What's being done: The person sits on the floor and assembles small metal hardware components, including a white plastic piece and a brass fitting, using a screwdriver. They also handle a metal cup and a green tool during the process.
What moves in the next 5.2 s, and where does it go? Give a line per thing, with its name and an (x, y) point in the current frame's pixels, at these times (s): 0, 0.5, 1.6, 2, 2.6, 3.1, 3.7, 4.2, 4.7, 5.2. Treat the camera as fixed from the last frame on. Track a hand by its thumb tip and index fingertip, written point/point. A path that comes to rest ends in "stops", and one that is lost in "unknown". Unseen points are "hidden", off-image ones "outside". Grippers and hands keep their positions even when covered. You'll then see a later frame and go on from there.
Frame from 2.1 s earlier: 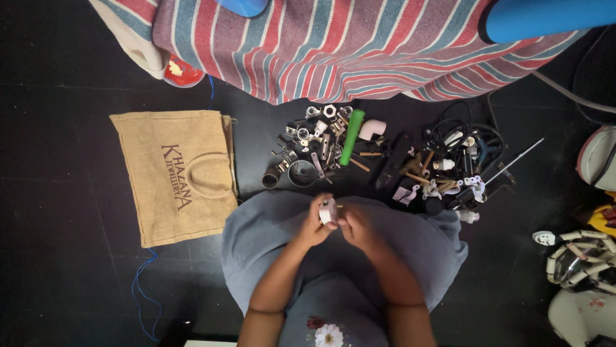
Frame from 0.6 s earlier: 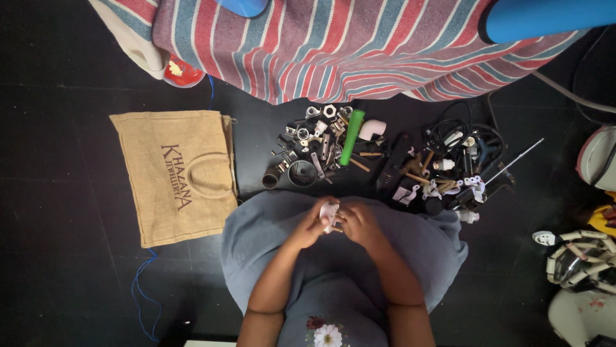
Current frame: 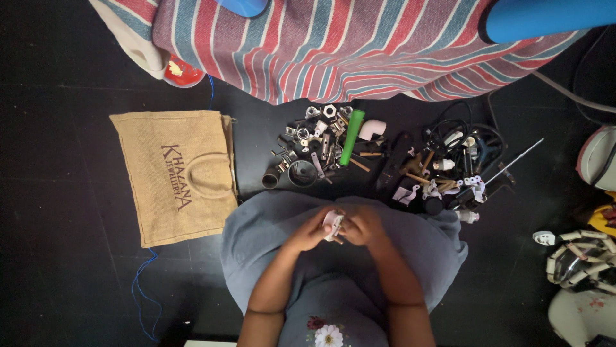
white plug adapter with brass pins: (333, 226) (332, 216) (325, 208) (328, 214) (330, 215) (335, 216) (332, 209) (326, 213) stops
left hand: (330, 229)/(341, 212) (340, 230)/(332, 201) (334, 221)/(323, 197) (337, 225)/(328, 202) (335, 228)/(330, 204) (340, 233)/(338, 211) (338, 223)/(329, 193) (326, 215)/(327, 197) (332, 218)/(330, 201) (338, 228)/(324, 198)
right hand: (337, 227)/(343, 218) (353, 211)/(338, 208) (337, 214)/(337, 206) (339, 214)/(337, 206) (344, 215)/(340, 206) (345, 210)/(339, 204) (341, 207)/(341, 203) (337, 217)/(335, 209) (334, 216)/(337, 210) (347, 211)/(334, 205)

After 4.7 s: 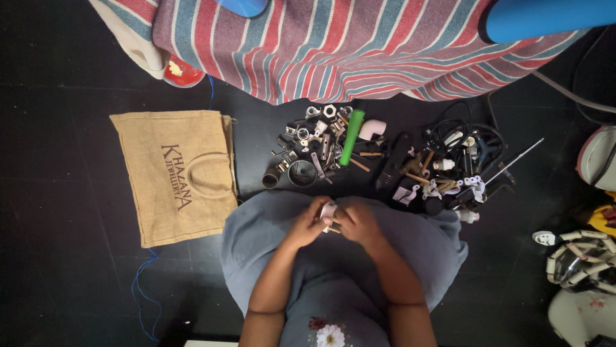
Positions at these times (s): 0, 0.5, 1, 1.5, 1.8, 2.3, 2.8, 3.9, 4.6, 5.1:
white plug adapter with brass pins: (328, 214) (329, 215) (327, 208) (333, 213) (338, 213) (318, 206) (315, 209) (310, 209) (313, 215) (331, 205)
left hand: (332, 219)/(330, 201) (338, 229)/(324, 199) (338, 222)/(319, 193) (337, 223)/(327, 202) (335, 223)/(335, 206) (331, 218)/(310, 195) (328, 221)/(305, 198) (323, 222)/(301, 197) (323, 229)/(305, 202) (340, 221)/(325, 192)
right hand: (335, 216)/(338, 210) (347, 211)/(334, 205) (341, 207)/(340, 205) (343, 204)/(337, 203) (346, 203)/(339, 200) (375, 162)/(389, 158) (368, 166)/(381, 160) (384, 219)/(394, 208) (406, 301)/(413, 298) (346, 203)/(343, 202)

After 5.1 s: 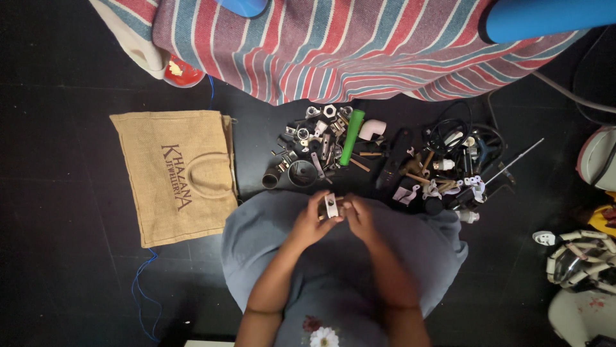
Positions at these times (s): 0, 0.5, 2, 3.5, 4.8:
right hand: (347, 203)/(344, 202) (342, 208)/(340, 204) (348, 207)/(341, 203) (340, 216)/(342, 215) (343, 211)/(338, 205)

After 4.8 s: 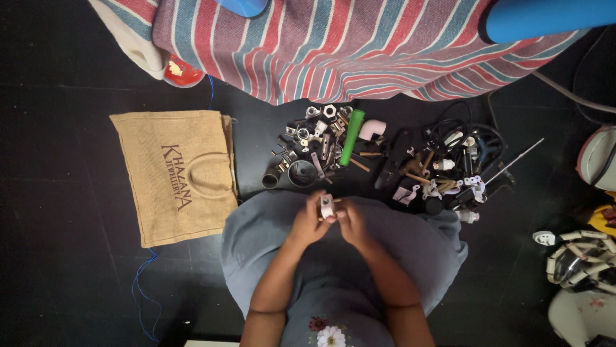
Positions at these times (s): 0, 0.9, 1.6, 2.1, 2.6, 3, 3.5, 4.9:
white plug adapter with brass pins: (327, 205) (313, 198) (326, 205) (330, 207) (319, 207) (316, 204) (320, 208) (321, 211)
left hand: (337, 219)/(322, 193) (298, 204)/(319, 187) (317, 215)/(326, 189) (327, 218)/(327, 197) (324, 205)/(321, 199) (316, 201)/(316, 194) (330, 209)/(324, 199) (329, 213)/(327, 199)
right hand: (341, 212)/(336, 206) (318, 216)/(325, 201) (356, 214)/(354, 211) (340, 208)/(344, 204) (345, 206)/(343, 206) (364, 199)/(350, 202) (344, 204)/(339, 207) (334, 214)/(334, 210)

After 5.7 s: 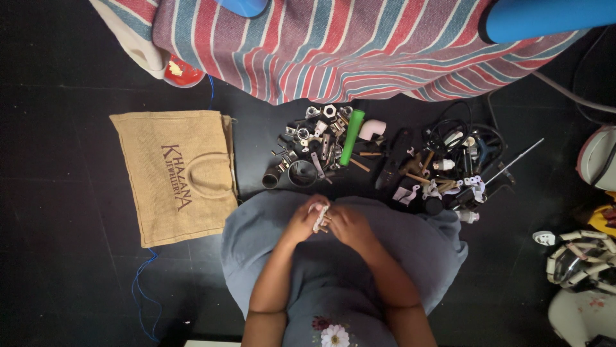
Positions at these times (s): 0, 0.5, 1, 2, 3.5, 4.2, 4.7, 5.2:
left hand: (320, 208)/(327, 206) (328, 218)/(330, 206) (328, 220)/(325, 203) (321, 217)/(318, 201) (320, 212)/(316, 198) (341, 229)/(336, 208) (341, 221)/(337, 201) (330, 213)/(333, 206)
right hand: (328, 223)/(329, 214) (330, 221)/(330, 214) (328, 216)/(331, 214) (324, 223)/(325, 220) (322, 222)/(323, 215) (342, 209)/(336, 206) (342, 209)/(342, 207) (332, 217)/(338, 214)

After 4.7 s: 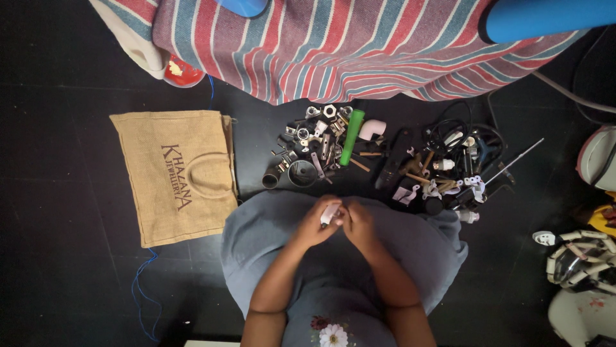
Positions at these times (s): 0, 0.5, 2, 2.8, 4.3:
white plug adapter with brass pins: (329, 214) (322, 212) (322, 210) (321, 202) (335, 208)
left hand: (341, 221)/(338, 201) (330, 213)/(333, 206) (328, 211)/(327, 199) (326, 210)/(322, 192) (343, 222)/(343, 205)
right hand: (343, 209)/(343, 207) (332, 217)/(338, 214) (337, 211)/(337, 208) (338, 213)/(338, 208) (346, 208)/(338, 208)

